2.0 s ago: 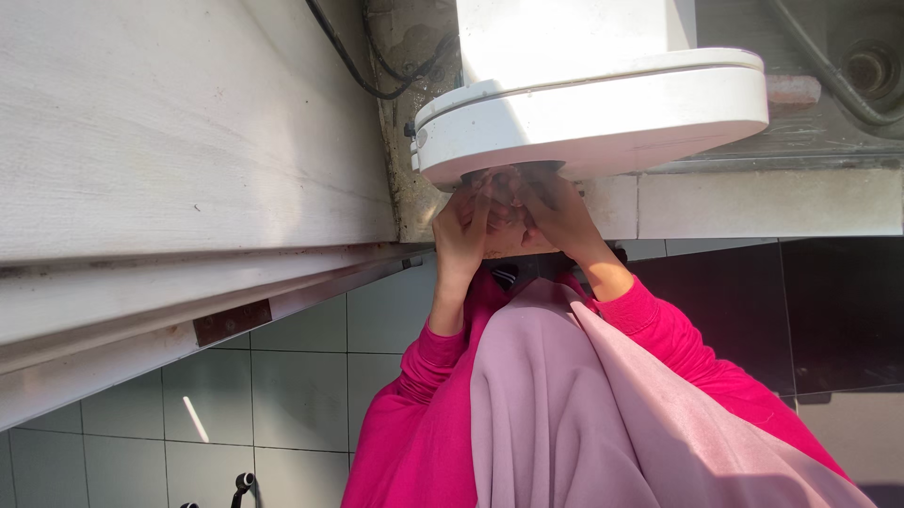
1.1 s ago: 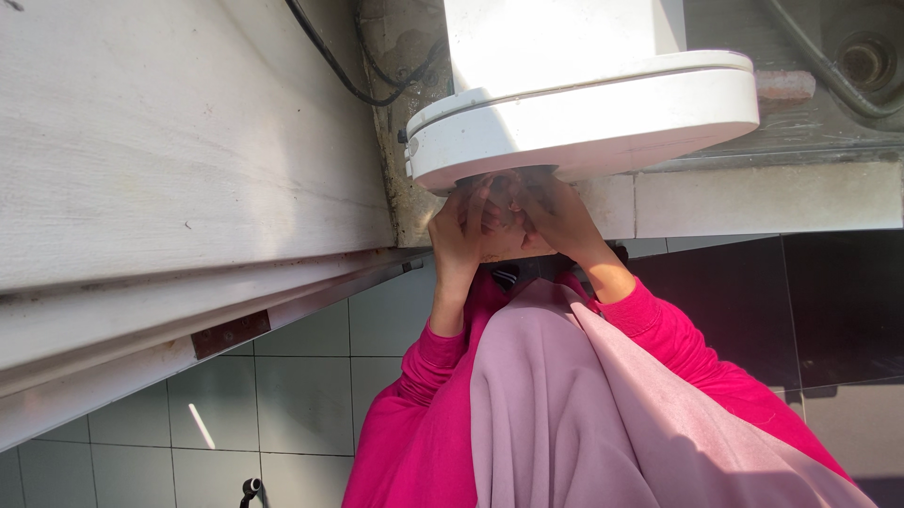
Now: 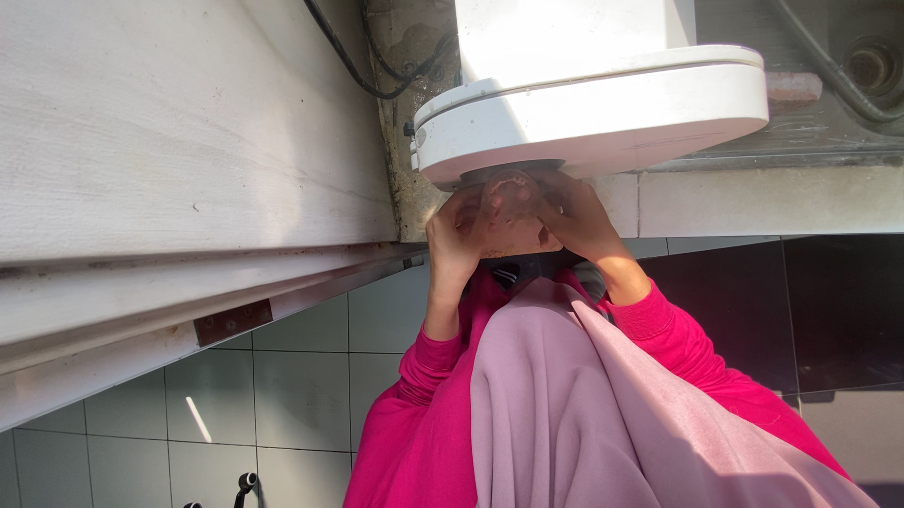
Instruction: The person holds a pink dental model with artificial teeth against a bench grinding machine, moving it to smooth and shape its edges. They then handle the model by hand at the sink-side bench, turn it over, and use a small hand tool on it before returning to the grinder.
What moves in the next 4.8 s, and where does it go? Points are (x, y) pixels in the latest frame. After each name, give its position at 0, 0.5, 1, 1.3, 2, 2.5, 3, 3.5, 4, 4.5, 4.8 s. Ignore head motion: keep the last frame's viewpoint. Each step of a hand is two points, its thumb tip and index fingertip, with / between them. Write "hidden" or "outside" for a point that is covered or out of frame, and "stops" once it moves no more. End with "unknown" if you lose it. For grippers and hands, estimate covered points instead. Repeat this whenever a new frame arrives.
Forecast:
left hand: (495, 199)/(488, 191) (492, 178)/(488, 178) (495, 176)/(491, 171) (494, 175)/(490, 170) (492, 181)/(488, 179) (493, 185)/(488, 177) (496, 187)/(490, 185) (494, 186)/(490, 189) (498, 191)/(490, 195) (494, 199)/(482, 195) (496, 200)/(487, 181)
right hand: (526, 196)/(518, 184) (524, 180)/(514, 178) (525, 175)/(515, 174) (525, 177)/(515, 176) (525, 178)/(512, 178) (520, 173)/(506, 176) (522, 173)/(503, 178) (517, 169)/(501, 176) (512, 168)/(499, 182) (508, 182)/(495, 185) (527, 186)/(515, 185)

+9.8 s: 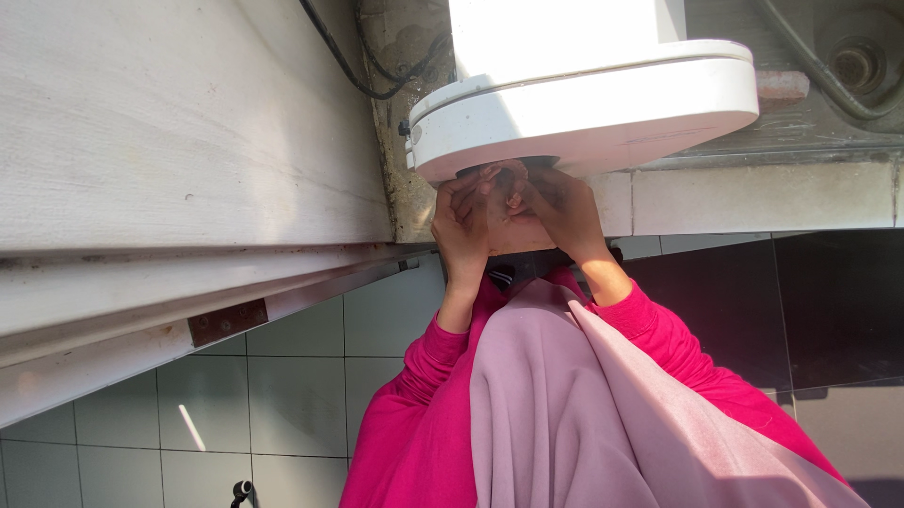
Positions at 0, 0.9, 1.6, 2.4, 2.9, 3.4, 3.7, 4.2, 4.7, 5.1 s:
pink dental model with teeth: (504, 178) (505, 187) (505, 183) (510, 181) (518, 201) (532, 205) (542, 214) (524, 215) (511, 211) (500, 196)
left hand: (485, 187)/(478, 177) (500, 194)/(491, 173) (491, 194)/(486, 181) (495, 193)/(492, 177) (496, 203)/(489, 194) (481, 210)/(491, 196) (527, 251)/(497, 212) (513, 246)/(490, 215) (493, 223)/(480, 203) (483, 208)/(467, 191)
right hand: (520, 186)/(513, 175) (514, 210)/(511, 194) (516, 185)/(502, 180) (509, 203)/(513, 191) (522, 222)/(537, 194) (540, 211)/(523, 207) (538, 209)/(529, 195) (526, 214)/(547, 193) (508, 218)/(521, 201) (514, 205)/(527, 185)

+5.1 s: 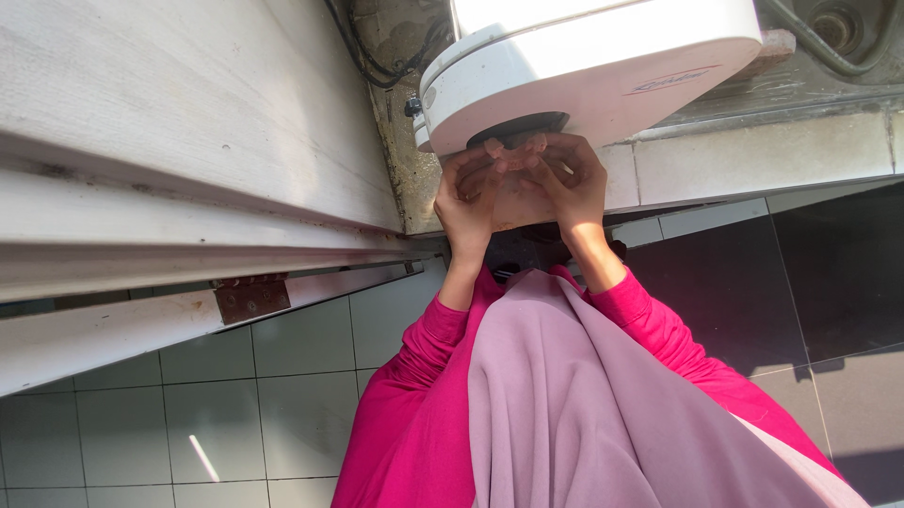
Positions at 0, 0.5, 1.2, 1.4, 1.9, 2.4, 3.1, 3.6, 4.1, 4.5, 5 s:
pink dental model with teeth: (516, 152) (523, 147) (513, 146) (511, 141) (508, 137) (509, 136) (509, 136) (509, 135) (508, 135) (508, 134) (510, 145)
left hand: (499, 167)/(482, 152) (510, 167)/(492, 159) (508, 154)/(502, 151) (507, 148)/(502, 149) (500, 142)/(495, 135) (500, 142)/(494, 130) (502, 139)/(494, 137) (502, 139)/(492, 133) (502, 139)/(497, 143) (504, 140)/(504, 148) (504, 157)/(490, 158)
right hand: (532, 157)/(542, 138) (530, 156)/(541, 149) (520, 152)/(522, 154) (520, 149)/(521, 150) (514, 141)/(519, 146) (518, 141)/(516, 139) (518, 140)/(516, 137) (517, 139)/(521, 143) (518, 138)/(521, 143) (519, 139)/(518, 143) (516, 159)/(529, 154)

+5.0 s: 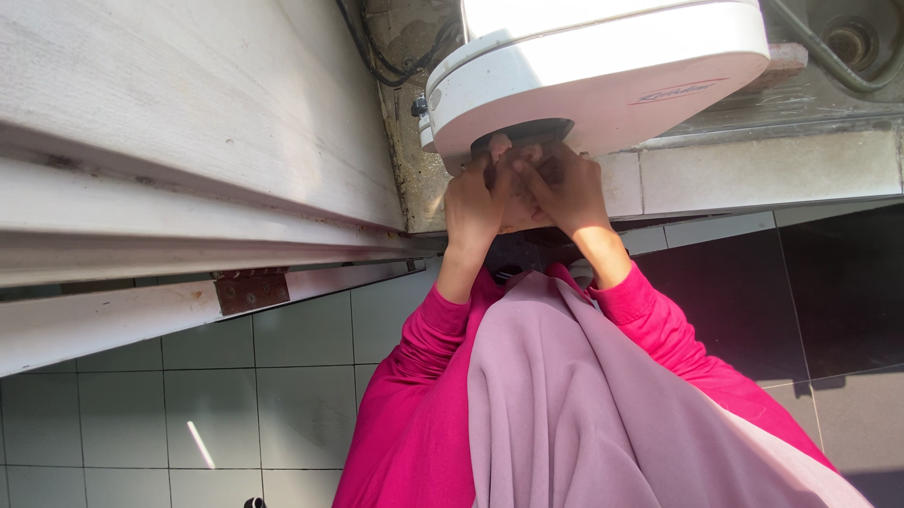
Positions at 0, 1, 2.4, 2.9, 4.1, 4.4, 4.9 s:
pink dental model with teeth: (514, 150) (533, 183) (515, 160) (513, 156) (508, 145) stops
left hand: (507, 161)/(494, 161) (522, 200)/(516, 189) (501, 178)/(484, 156) (493, 171)/(484, 153) stops
right hand: (519, 163)/(532, 159) (542, 192)/(563, 163) (534, 172)/(541, 147) (530, 166)/(534, 142) (528, 152)/(530, 136) stops

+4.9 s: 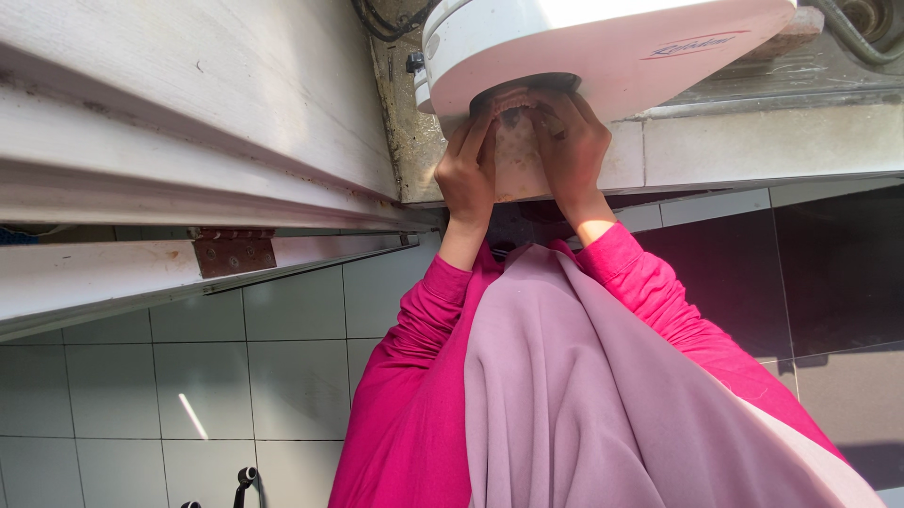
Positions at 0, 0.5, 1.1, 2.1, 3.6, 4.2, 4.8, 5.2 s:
pink dental model with teeth: (511, 102) (519, 114) (541, 143) (539, 132) (514, 110) stops
left hand: (493, 124)/(487, 104) (496, 135)/(485, 118) (513, 159)/(523, 144) (531, 152)/(515, 135) (511, 117)/(500, 103) (514, 110)/(501, 102) stops
right hand: (533, 110)/(536, 90) (540, 123)/(547, 103) (548, 142)/(568, 126) (548, 133)/(538, 110) (546, 101)/(522, 108) (546, 92)/(521, 112) stops

